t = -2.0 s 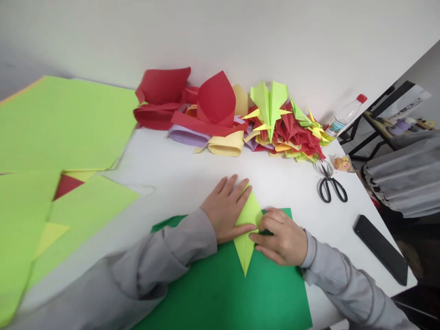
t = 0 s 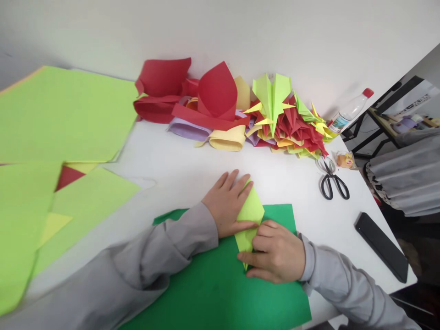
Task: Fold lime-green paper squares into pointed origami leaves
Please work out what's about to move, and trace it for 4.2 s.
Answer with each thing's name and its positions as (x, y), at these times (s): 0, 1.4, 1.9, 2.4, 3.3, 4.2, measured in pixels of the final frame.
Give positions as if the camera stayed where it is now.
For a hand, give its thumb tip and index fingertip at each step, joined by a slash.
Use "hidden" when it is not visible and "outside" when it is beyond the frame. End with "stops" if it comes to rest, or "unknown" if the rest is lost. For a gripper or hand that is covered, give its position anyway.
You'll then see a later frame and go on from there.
right hand: (244, 280)/(238, 258) (249, 282)/(247, 268) (265, 216)/(261, 209) (256, 224)/(252, 210) (248, 229)/(248, 199) (245, 238)/(245, 201)

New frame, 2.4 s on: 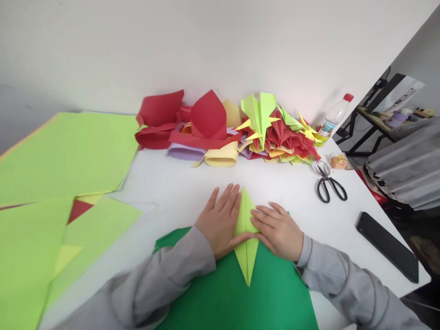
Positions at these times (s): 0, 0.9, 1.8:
left hand: (254, 237)/(242, 198) (257, 260)/(236, 226) (272, 323)/(250, 255)
right hand: (255, 235)/(249, 222) (248, 242)/(245, 211) (244, 251)/(242, 213)

